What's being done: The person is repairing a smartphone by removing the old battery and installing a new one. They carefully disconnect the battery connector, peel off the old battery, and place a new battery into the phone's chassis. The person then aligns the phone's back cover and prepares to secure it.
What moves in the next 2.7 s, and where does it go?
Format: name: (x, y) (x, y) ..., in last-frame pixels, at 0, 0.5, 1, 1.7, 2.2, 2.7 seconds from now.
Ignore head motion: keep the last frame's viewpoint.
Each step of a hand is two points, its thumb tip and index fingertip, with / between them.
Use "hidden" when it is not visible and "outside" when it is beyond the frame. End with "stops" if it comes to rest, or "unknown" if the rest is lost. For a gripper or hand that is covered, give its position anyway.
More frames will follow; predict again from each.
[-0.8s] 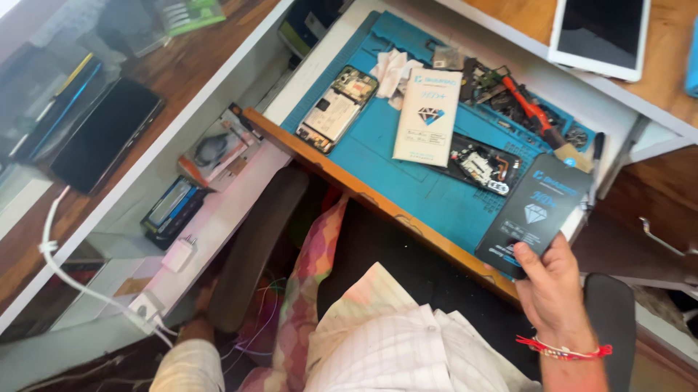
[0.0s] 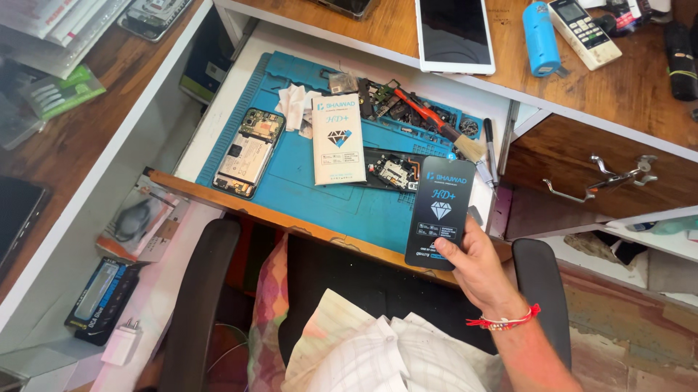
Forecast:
black screen protector with blue print: (441, 212) (370, 245) (262, 233) (355, 277) (459, 154) (454, 166)
white charging cable: hidden (134, 291) (201, 324) (225, 285) (261, 253) (176, 323)
left hand: (195, 316)/(196, 327) (136, 273)/(155, 265) (182, 337)/(197, 334) (373, 219)/(388, 221) (386, 200)/(394, 188) (260, 192)/(252, 192)
right hand: (437, 240)/(437, 211) (373, 259)/(350, 240) (271, 241)/(240, 224) (370, 298)/(349, 278) (462, 162)/(447, 153) (453, 176)/(445, 165)

